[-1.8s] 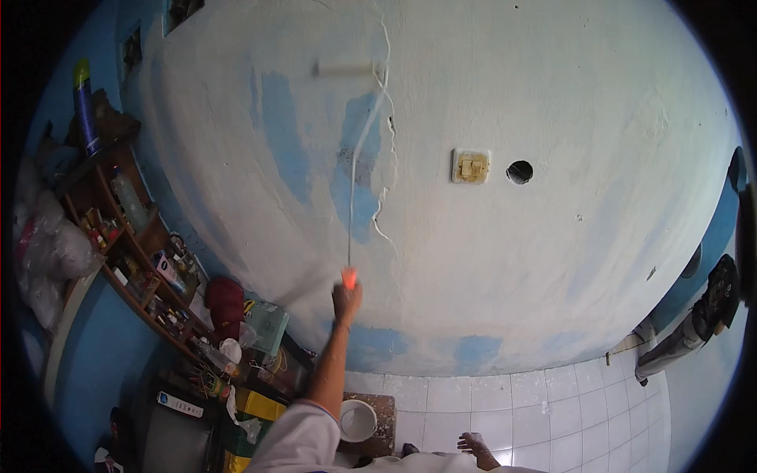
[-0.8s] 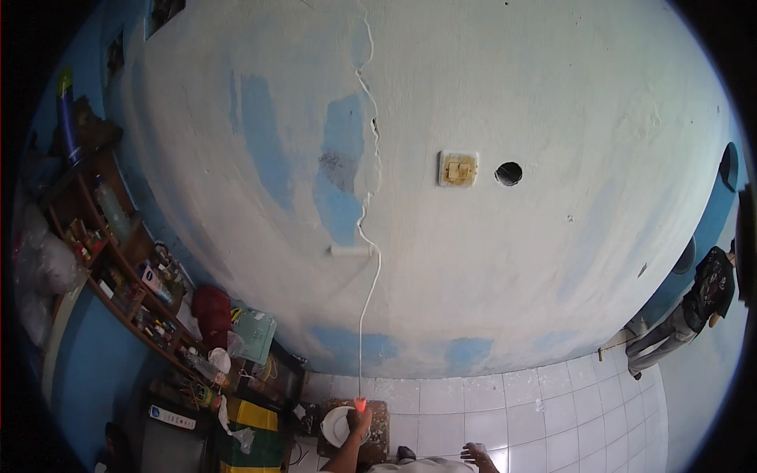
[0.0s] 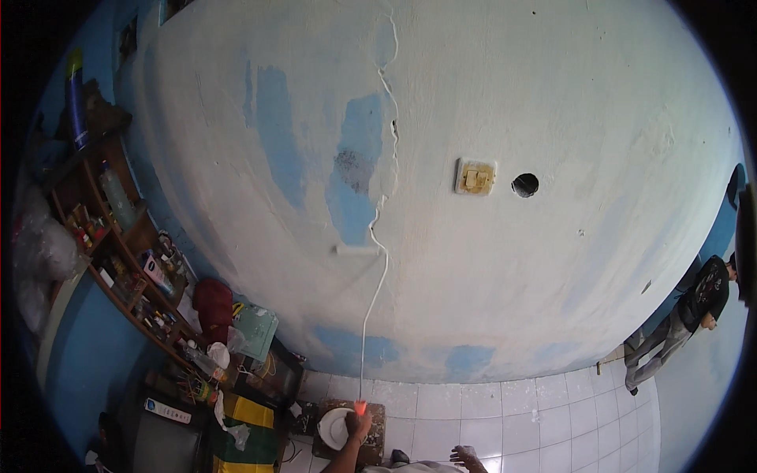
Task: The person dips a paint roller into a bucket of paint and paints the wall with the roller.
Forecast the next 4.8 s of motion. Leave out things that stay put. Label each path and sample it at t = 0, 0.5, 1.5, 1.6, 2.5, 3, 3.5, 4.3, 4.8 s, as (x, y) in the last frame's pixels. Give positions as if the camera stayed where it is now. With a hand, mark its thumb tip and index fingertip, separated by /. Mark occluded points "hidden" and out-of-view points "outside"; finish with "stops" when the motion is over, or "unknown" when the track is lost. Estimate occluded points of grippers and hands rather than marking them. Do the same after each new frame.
long paint roller with orange handle: (367, 317) (369, 151) (351, 260) (350, 269) (355, 272) (346, 236) (313, 123) (353, 151) (345, 302)
left hand: (365, 408)/(360, 398) (358, 273)/(354, 277) (347, 340)/(343, 338) (348, 357)/(345, 355) (354, 371)/(351, 361) (343, 343)/(340, 333) (295, 253)/(292, 258) (282, 253)/(276, 258) (323, 389)/(320, 389)
right hand: (456, 448)/(451, 452) (451, 451)/(447, 454) outside outside/(411, 472) (428, 472)/(426, 469) outside outside outside outside

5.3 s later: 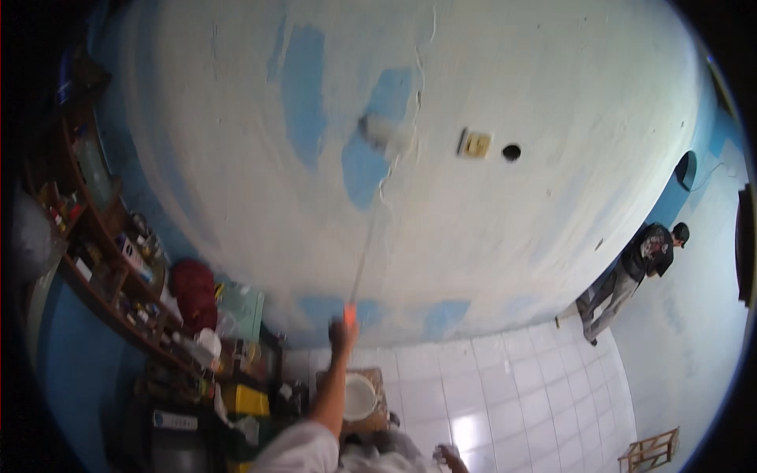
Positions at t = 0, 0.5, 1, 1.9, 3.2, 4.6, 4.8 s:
long paint roller with orange handle: (371, 225) (404, 225) (364, 290) (344, 195) (368, 336) (405, 451) (401, 446)
left hand: (348, 323)/(338, 320) (368, 313)/(364, 321) (375, 362)/(368, 358) (391, 303)/(380, 296) (368, 411)/(362, 414) (341, 446)/(339, 444) (338, 428)/(337, 428)
right hand: (438, 445)/(433, 446) (453, 436)/(449, 439) (465, 398)/(461, 403) (484, 402)/(480, 408) (462, 425)/(459, 430) outside outside

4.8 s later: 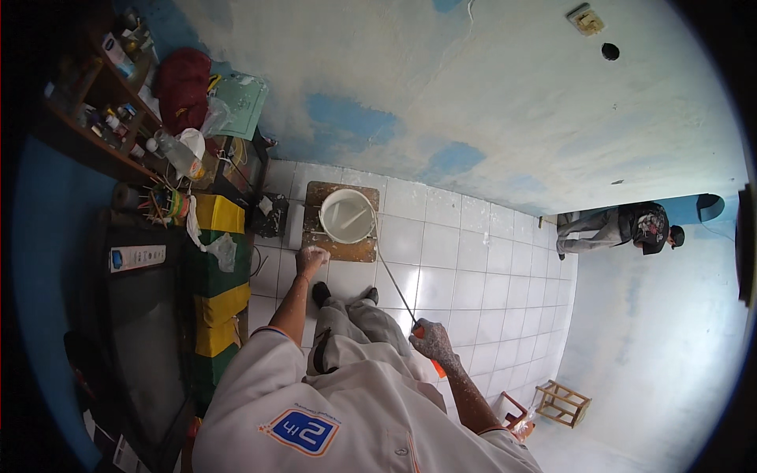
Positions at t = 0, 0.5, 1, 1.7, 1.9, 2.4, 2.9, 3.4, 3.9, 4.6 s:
long paint roller with orange handle: (396, 287) (378, 280) (387, 282) (431, 270) (447, 271) (458, 274) (463, 279) (466, 281) (475, 281) (502, 259)
small paint bucket, white inside: (347, 216) (350, 219) (357, 213) (397, 223) (412, 228) (421, 237) (428, 242) (432, 242) (456, 234) (501, 201)
left hand: (324, 252)/(323, 252) (336, 234)/(328, 227) (350, 228)/(340, 226) (369, 219)/(358, 220) (382, 227)/(372, 226) (387, 235)/(381, 233) (397, 241)/(388, 240) (398, 243)/(393, 240) (420, 234)/(415, 231) (470, 201)/(468, 201)
right hand: (414, 339)/(418, 333) (397, 332)/(400, 326) (410, 342)/(413, 330) (470, 321)/(469, 315) (486, 312)/(485, 313) (503, 314)/(503, 316) (507, 320)/(506, 321) (506, 323)/(508, 324) (505, 329)/(506, 329) (521, 314)/(521, 318)

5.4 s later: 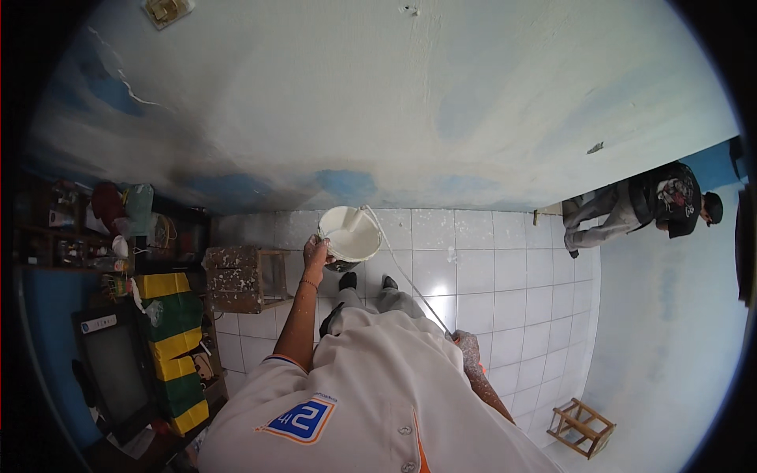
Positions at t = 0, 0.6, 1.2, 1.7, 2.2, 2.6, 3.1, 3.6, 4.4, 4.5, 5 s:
long paint roller with orange handle: (408, 280) (417, 262) (401, 254) (381, 264) (367, 264) (359, 268) (345, 249) (354, 213) (326, 220) stops
small paint bucket, white inside: (349, 236) (354, 233) (331, 230) (306, 228) (295, 242) (278, 235) (277, 256) (268, 298) (235, 281) (251, 280) (305, 309)
left hand: (327, 240)/(329, 240) (337, 241)/(335, 238) (317, 237)/(317, 235) (282, 227)/(286, 229) (267, 229)/(270, 234) (253, 231)/(258, 234) (258, 264)/(267, 264) (245, 310)/(249, 308) (229, 300)/(232, 295) (241, 298)/(244, 292) (291, 318)/(294, 314)
right hand: (448, 336)/(453, 340) (467, 317)/(473, 318) (452, 304)/(462, 312) (429, 320)/(440, 327) (416, 319)/(427, 327) (401, 329)/(412, 339) (346, 277)/(347, 269) (344, 220)/(339, 225) (327, 247)/(325, 248) (334, 246)/(331, 243) (328, 228)/(323, 230)

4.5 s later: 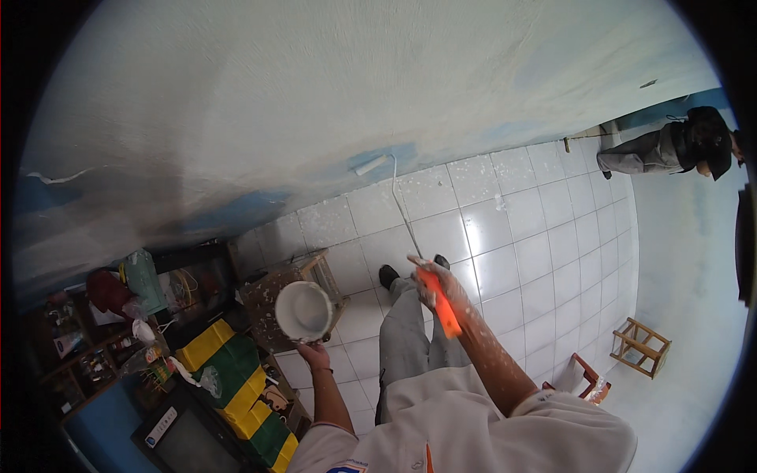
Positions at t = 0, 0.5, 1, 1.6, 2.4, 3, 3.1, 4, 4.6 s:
long paint roller with orange handle: (409, 228) (405, 225) (400, 217) (405, 211) (408, 192) (401, 214) (398, 219) (417, 192) (371, 221)
small paint bucket, white inside: (304, 312) (379, 321) (395, 326) (405, 324) (393, 320) (407, 324) (389, 328) (383, 329) (380, 333)
left hand: (301, 337)/(301, 329) (367, 339)/(368, 332) (380, 348)/(383, 345) (395, 342)/(397, 338) (384, 339)/(385, 336) (376, 349)/(377, 346) stops
right hand: (424, 263)/(415, 257) (413, 245)/(400, 245) (404, 251)/(395, 242) (410, 239)/(400, 222) (397, 208)/(392, 209) (391, 229)/(388, 217) (387, 257)/(387, 233) (398, 206)/(395, 203) (371, 238)/(370, 224)

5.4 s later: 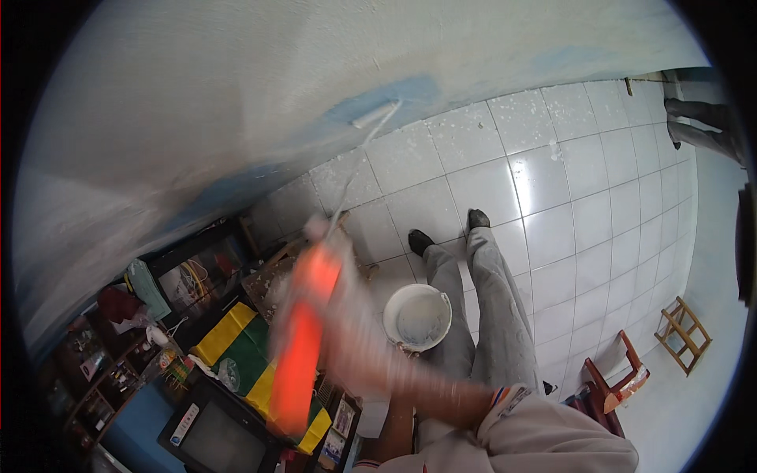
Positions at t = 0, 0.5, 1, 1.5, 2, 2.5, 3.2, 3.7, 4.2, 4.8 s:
long paint roller with orange handle: (331, 228) (329, 226) (313, 237) (458, 209) (435, 164) (411, 166) (372, 170) (423, 159) (509, 282) (547, 288)
small paint bucket, white inside: (418, 317) (418, 320) (412, 318) (421, 309) (436, 306) (414, 303) (384, 312) (380, 308) (373, 317) (388, 264)
left hand: (402, 340)/(403, 334) (402, 344)/(402, 338) (332, 343)/(334, 336) (407, 336)/(407, 332) (422, 332)/(419, 326) (397, 331)/(394, 327) (375, 336)/(375, 333) (361, 336)/(358, 328) (355, 331)/(355, 322) (365, 285)/(364, 278)
right hand: (306, 285)/(317, 235) (313, 267)/(327, 232) (306, 279)/(314, 244) (461, 246)/(458, 250) (430, 181)/(434, 184) (409, 193)/(407, 197) (397, 195)/(388, 198) (420, 178)/(418, 178) (542, 374)/(545, 360) (644, 377)/(655, 359)

